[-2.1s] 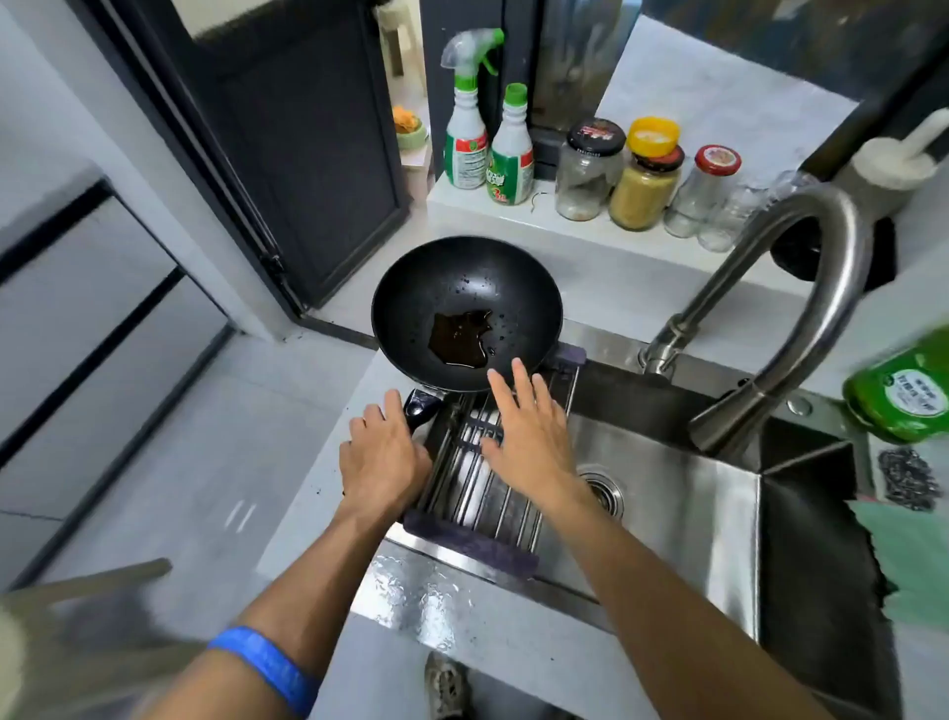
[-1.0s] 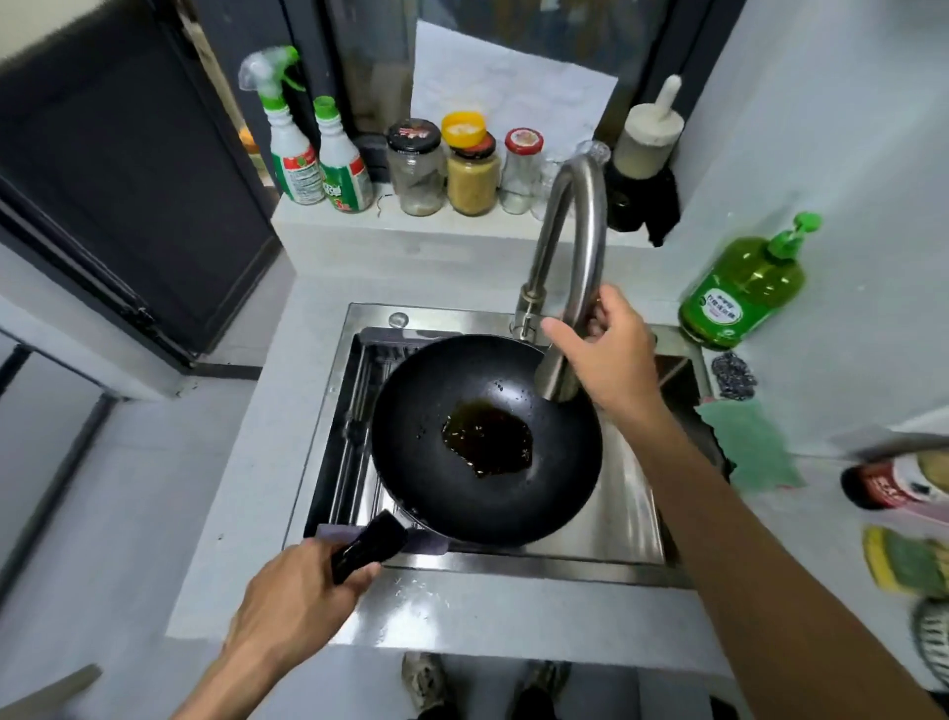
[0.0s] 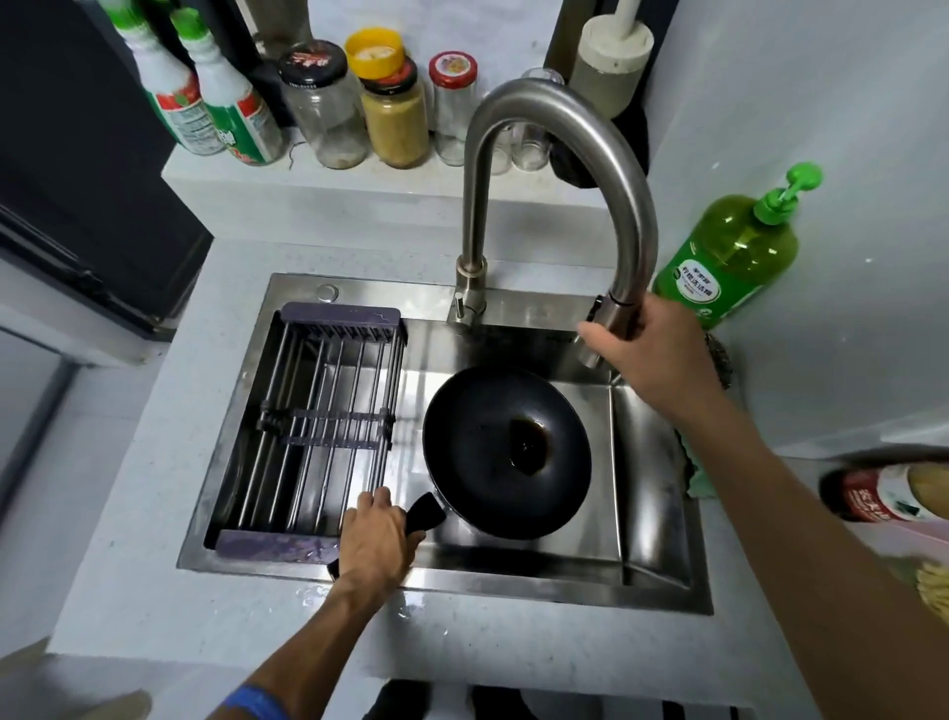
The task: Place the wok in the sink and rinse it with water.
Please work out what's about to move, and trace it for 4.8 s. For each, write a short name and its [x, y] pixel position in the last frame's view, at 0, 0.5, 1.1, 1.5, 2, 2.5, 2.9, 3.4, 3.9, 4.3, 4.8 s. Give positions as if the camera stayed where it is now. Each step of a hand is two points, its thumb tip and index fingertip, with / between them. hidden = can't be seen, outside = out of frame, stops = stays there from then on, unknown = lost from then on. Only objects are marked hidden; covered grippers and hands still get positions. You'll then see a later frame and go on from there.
black wok: [507, 453] [502, 448] [501, 445] [495, 444] [490, 446] [486, 448] stops
steel faucet spray head: [605, 331] [617, 328] [585, 346] [574, 350] [593, 399] [585, 399] [576, 402] [562, 415] [536, 412] [510, 365] [554, 357]
left hand: [422, 528]/[397, 524] [467, 301]/[463, 272] [394, 526]/[377, 504] [365, 549]/[366, 529] [363, 541]/[355, 526] [360, 539]/[340, 502] [359, 537]/[353, 496] [350, 543]/[364, 491] [354, 544]/[365, 491] stops
right hand: [578, 321]/[603, 333] [582, 324]/[613, 332] [563, 357]/[577, 371] [557, 358]/[565, 368] [567, 406]/[582, 421] [558, 401]/[569, 422] [549, 403]/[561, 423] [536, 414]/[543, 434] [516, 410]/[523, 425] [495, 365]/[497, 370] [538, 359]/[540, 354]

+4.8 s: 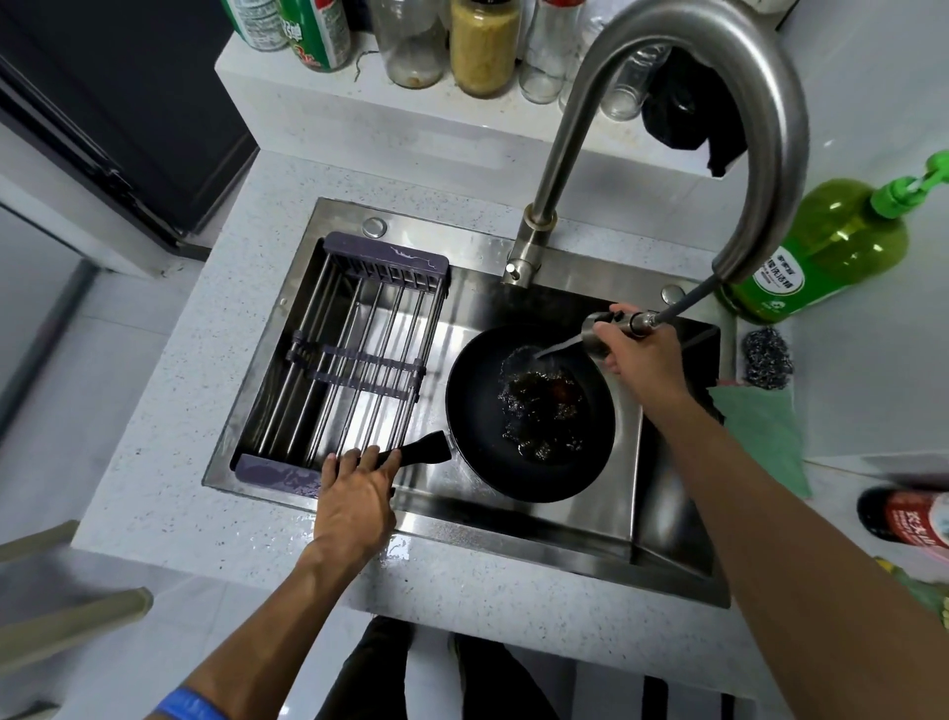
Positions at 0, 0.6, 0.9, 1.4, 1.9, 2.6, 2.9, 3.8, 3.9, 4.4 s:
steel faucet spray head: [611, 330] [651, 386] [614, 406] [563, 370] [594, 327] [646, 389] [602, 408] [569, 343] [597, 342] [598, 374]
right hand: [600, 329]/[601, 324] [630, 388]/[641, 404] [595, 401]/[618, 424] [549, 363]/[552, 384] [575, 329]/[580, 328] [625, 393]/[639, 411] [583, 400]/[601, 426] [562, 342]/[566, 338] [580, 343]/[583, 340] [590, 373]/[596, 387]

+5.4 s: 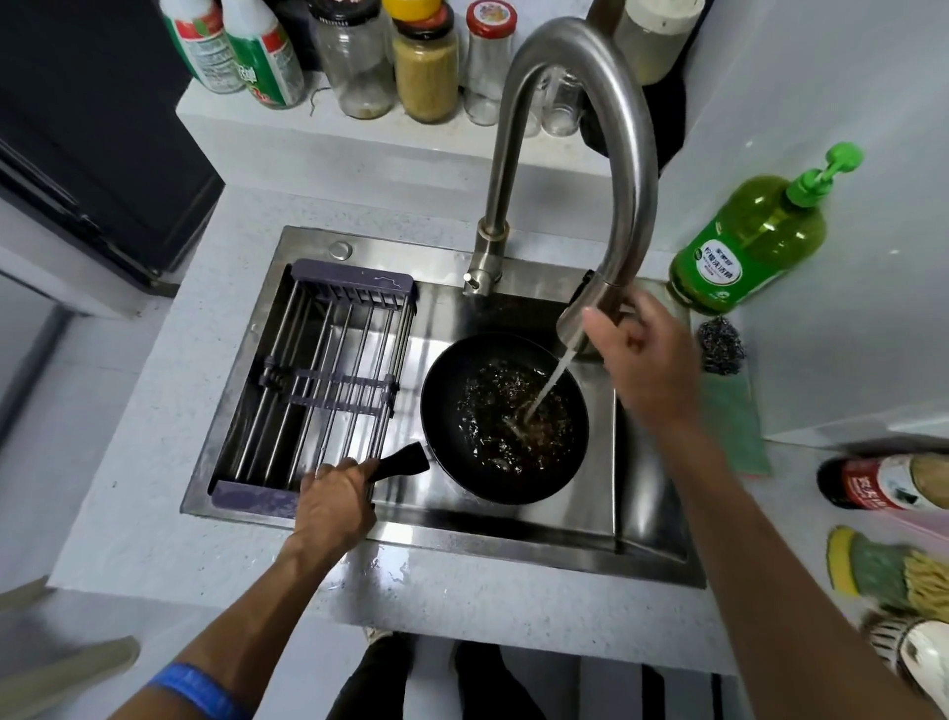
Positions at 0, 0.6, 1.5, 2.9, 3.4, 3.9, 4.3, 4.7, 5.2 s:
black wok: [504, 419] [506, 414] [585, 476] [540, 418] [516, 429] [518, 426] [524, 433] [523, 439] [496, 438]
steel faucet spray head: [589, 315] [592, 314] [592, 314] [592, 314] [592, 314] [592, 314] [589, 316] [587, 313] [420, 308]
curved steel faucet spout: [596, 62] [596, 62] [596, 62] [596, 62] [596, 62] [596, 62] [599, 59] [596, 56] [474, 76]
left hand: [358, 495]/[382, 460] [367, 470]/[379, 442] [426, 565]/[422, 560] [443, 530]/[407, 520] [416, 544]/[384, 540] [428, 544]/[403, 534] [431, 537]/[387, 545] [426, 534]/[383, 534] [407, 530]/[370, 530]
right hand: [599, 313]/[597, 328] [545, 488]/[544, 479] [629, 374]/[656, 372] [497, 471]/[499, 417] [492, 400]/[525, 354] [545, 469]/[533, 477] [626, 295]/[621, 276] [605, 317]/[605, 294] [454, 353]/[453, 327]

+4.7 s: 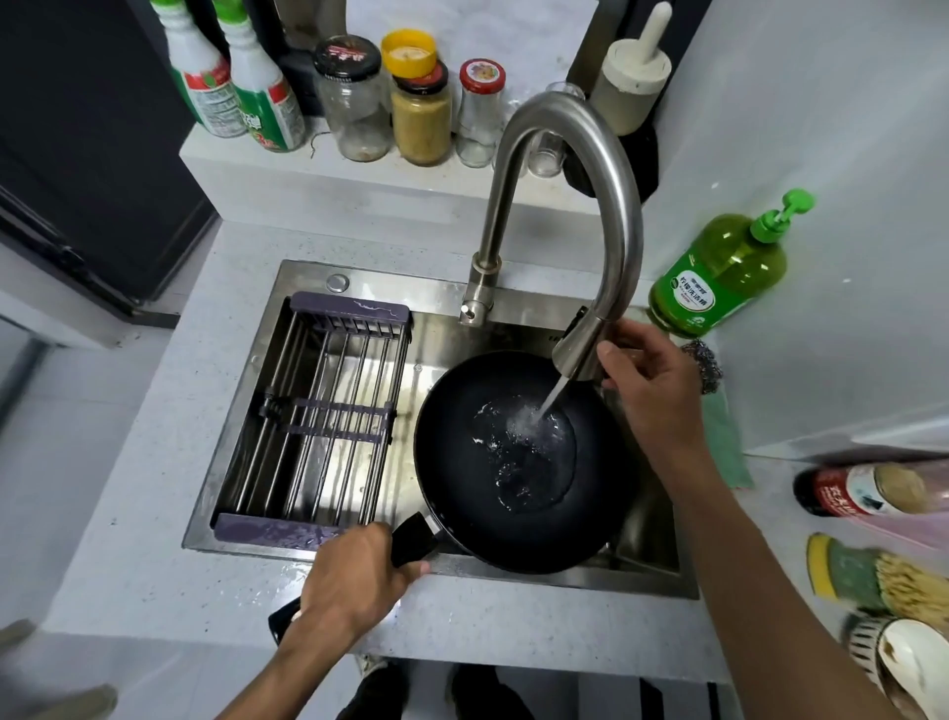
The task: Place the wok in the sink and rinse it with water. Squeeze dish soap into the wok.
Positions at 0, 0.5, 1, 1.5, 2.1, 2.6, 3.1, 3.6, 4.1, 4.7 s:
black wok: [523, 462] [497, 464] [487, 467] [485, 467] [518, 473] [580, 478] [618, 414] [681, 313] [694, 303] [665, 318]
steel faucet spray head: [584, 346] [428, 342] stops
curved steel faucet spout: [587, 129] [480, 139] stops
left hand: [434, 558]/[392, 560] [415, 555]/[378, 557] [402, 549]/[367, 549] [405, 561]/[375, 562] [439, 603]/[414, 616] [448, 618]/[412, 629] [493, 501]/[456, 479] [584, 401]/[537, 380] [608, 390]/[558, 372] [582, 407]/[535, 395]
right hand: [598, 347]/[598, 328] [457, 382]/[456, 358] [438, 361]/[466, 312] [577, 425]/[585, 388] [563, 411]/[541, 381] [603, 382]/[630, 382] [757, 425]/[768, 408] [784, 195]/[772, 199] [778, 191]/[763, 208] [778, 193]/[764, 210]

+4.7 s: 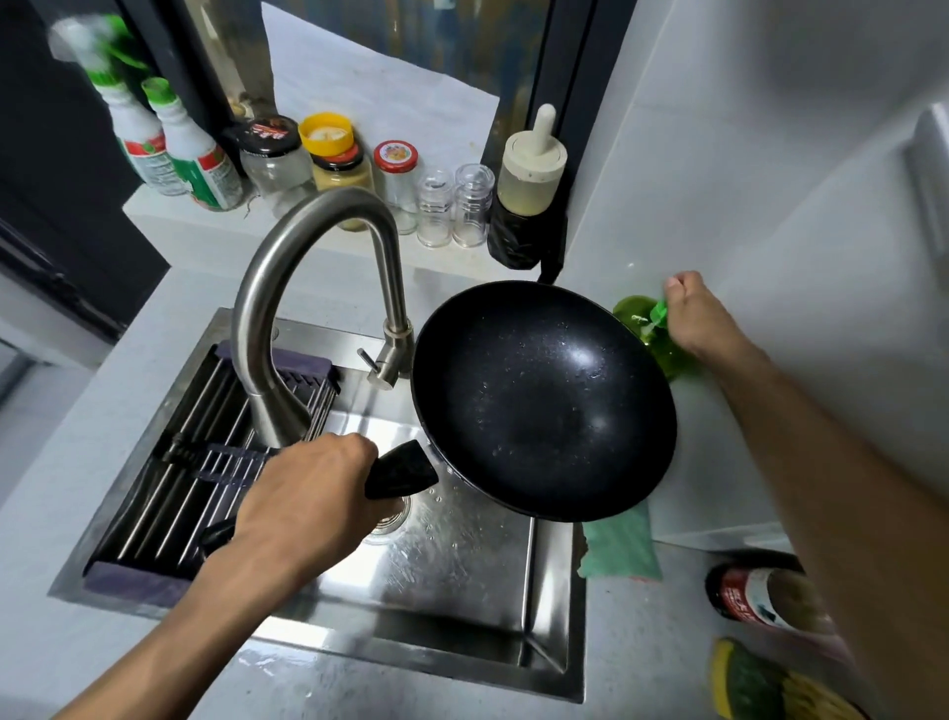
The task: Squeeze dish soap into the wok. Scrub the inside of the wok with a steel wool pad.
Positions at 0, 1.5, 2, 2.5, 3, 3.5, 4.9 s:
black wok: [544, 401] [431, 503] [434, 508] [430, 504] [430, 504] [430, 504] [438, 505]
steel wool pad: hidden hidden [618, 439] [532, 500] [472, 557] [471, 563] [421, 516]
left hand: [409, 496]/[361, 480] [327, 588]/[305, 573] [331, 576]/[323, 556] [369, 372]/[377, 361] [356, 373]/[358, 368] [355, 367]/[352, 374] [326, 566]/[333, 547]
right hand: [670, 283]/[666, 296] [517, 391]/[505, 393] [587, 436]/[608, 444] [521, 520]/[521, 502] [459, 572]/[462, 551] [460, 569]/[462, 547] [388, 527]/[415, 511]

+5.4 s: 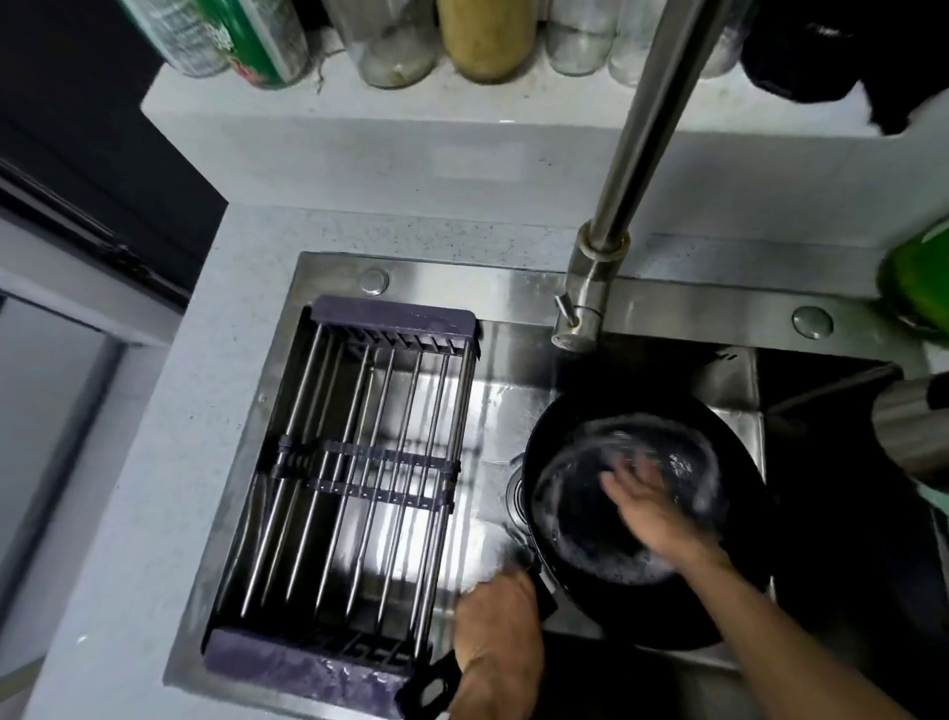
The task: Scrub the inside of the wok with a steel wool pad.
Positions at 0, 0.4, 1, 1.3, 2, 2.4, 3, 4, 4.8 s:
steel wool pad: [626, 457] [640, 492] [623, 505] [611, 513] [553, 469] [609, 424] [623, 411] [604, 551] [581, 485]
left hand: [498, 599]/[504, 570] [499, 594]/[506, 563] [507, 592]/[515, 572] [508, 593]/[511, 573] [512, 596]/[513, 571] stops
right hand: [598, 494]/[610, 465] [586, 519]/[599, 487] [581, 521]/[583, 490] [582, 539]/[582, 507] [565, 478]/[564, 445] [595, 465]/[608, 432] [601, 437]/[626, 406] [628, 583]/[620, 553] [585, 499]/[586, 469]

